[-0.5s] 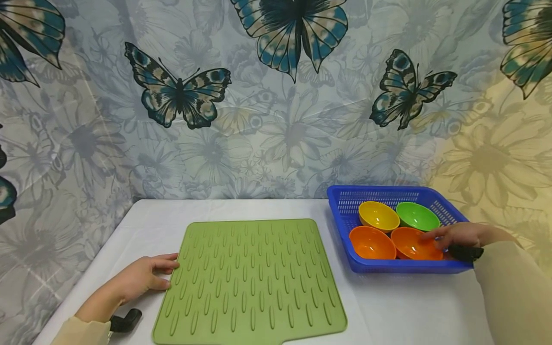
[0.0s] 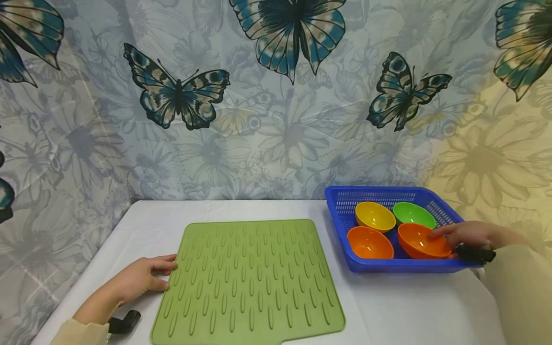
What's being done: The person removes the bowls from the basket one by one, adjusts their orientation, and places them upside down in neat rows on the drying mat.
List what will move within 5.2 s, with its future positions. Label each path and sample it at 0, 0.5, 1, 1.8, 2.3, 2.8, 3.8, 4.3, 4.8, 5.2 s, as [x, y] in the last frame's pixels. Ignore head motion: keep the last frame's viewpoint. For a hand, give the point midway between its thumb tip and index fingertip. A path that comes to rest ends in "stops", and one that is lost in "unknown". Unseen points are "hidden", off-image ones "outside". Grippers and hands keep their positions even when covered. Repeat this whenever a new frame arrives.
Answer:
orange plastic bowl: [424, 241] [425, 229] [374, 220] [325, 233] [295, 242] [287, 239] [279, 232] [289, 249] [293, 262] [294, 264]
left hand: [181, 277] [180, 278] [180, 278] [258, 235] [282, 238] [276, 235] [277, 242] [282, 274] [287, 289] [285, 290]
right hand: [447, 244] [449, 231] [395, 221] [345, 229] [318, 238] [310, 236] [326, 211] [319, 223] [311, 242] [309, 245]

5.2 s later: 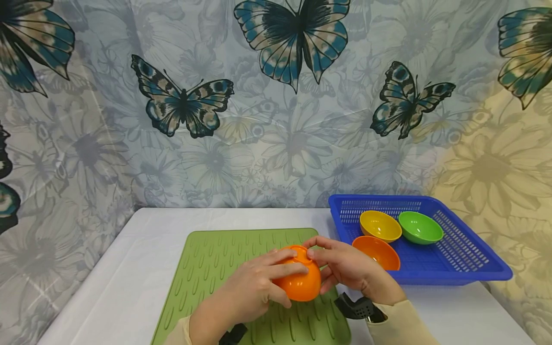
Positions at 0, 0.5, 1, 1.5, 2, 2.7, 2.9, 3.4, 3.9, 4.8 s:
orange plastic bowl: [297, 273] [294, 261] [285, 259] [251, 244] [213, 235] [205, 243] [205, 243] stops
left hand: [288, 301] [295, 259] [289, 255] [252, 240] [214, 231] [207, 239] [209, 239] [211, 240] stops
right hand: [312, 254] [312, 243] [299, 246] [264, 238] [228, 229] [220, 236] [219, 236] [224, 240] [235, 237] [251, 211]

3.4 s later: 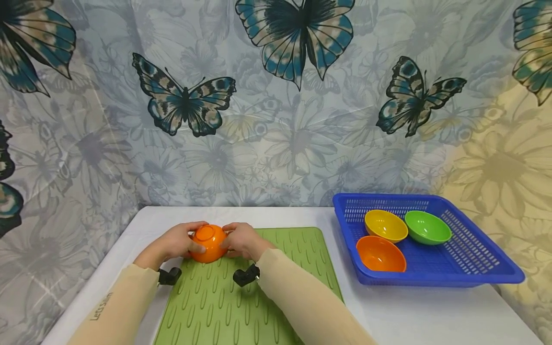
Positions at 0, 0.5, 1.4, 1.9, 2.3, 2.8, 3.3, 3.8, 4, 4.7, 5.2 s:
orange plastic bowl: [380, 255] [380, 255] [380, 255] [380, 255] [380, 255] [379, 256] [378, 256] [381, 255] [383, 248] [386, 232] [355, 230]
left hand: [214, 239] [214, 241] [214, 242] [213, 242] [213, 242] [213, 242] [213, 242] [213, 242] [213, 242] [211, 234] [269, 230]
right hand: [226, 239] [238, 237] [253, 212] [387, 182] [406, 231] [395, 248] [398, 253] [401, 251] [403, 242] [405, 227] [378, 227]

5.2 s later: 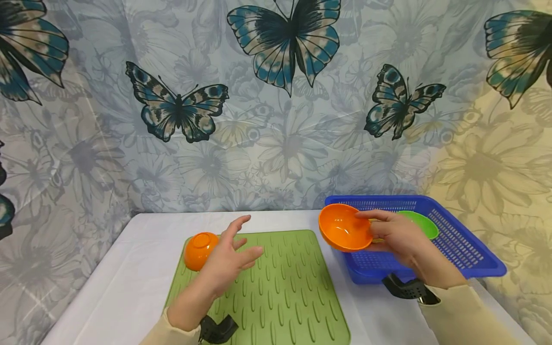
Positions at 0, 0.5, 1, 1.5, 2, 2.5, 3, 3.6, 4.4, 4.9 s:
orange plastic bowl: [346, 228] [303, 245] [288, 243] [286, 243] [277, 236] [278, 237] [286, 260] [289, 267] [287, 254] [278, 260]
left hand: [263, 231] [284, 247] [278, 241] [276, 238] [271, 235] [278, 260] [273, 283] [272, 292] [291, 259] [283, 255]
right hand: [368, 225] [327, 237] [314, 238] [312, 240] [316, 224] [319, 217] [311, 233] [306, 248] [303, 241] [292, 252]

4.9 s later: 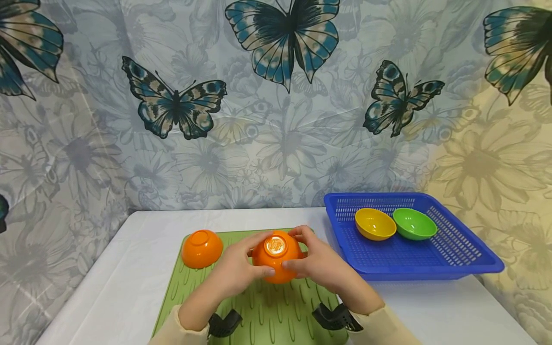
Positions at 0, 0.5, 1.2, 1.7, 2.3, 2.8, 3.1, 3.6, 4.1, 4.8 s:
orange plastic bowl: [277, 257] [279, 253] [292, 239] stops
yellow plastic bowl: [375, 224] [375, 224] [375, 224] [375, 224] [375, 224] [375, 224] [375, 224] [375, 224] [370, 223] [362, 226]
left hand: [282, 252] [283, 247] [296, 235] stops
right hand: [290, 249] [293, 247] [306, 236] [308, 239] [310, 242] [299, 230] [339, 189] [406, 204] [391, 230] [383, 228]

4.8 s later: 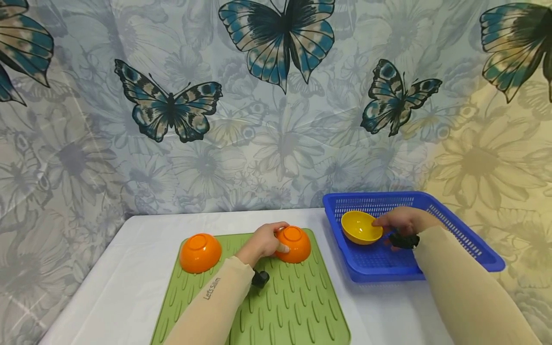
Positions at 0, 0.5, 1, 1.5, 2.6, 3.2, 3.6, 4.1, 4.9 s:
yellow plastic bowl: [361, 228] [357, 231] [358, 226] [372, 212] [340, 232] [310, 251] [303, 257] [291, 258] [302, 303]
left hand: [297, 240] [297, 240] [297, 241] [297, 240] [311, 222] [299, 243] [292, 245] [291, 256] [305, 338]
right hand: [383, 228] [371, 221] [377, 224] [392, 210] [361, 224] [332, 242] [325, 250] [335, 232] [312, 267]

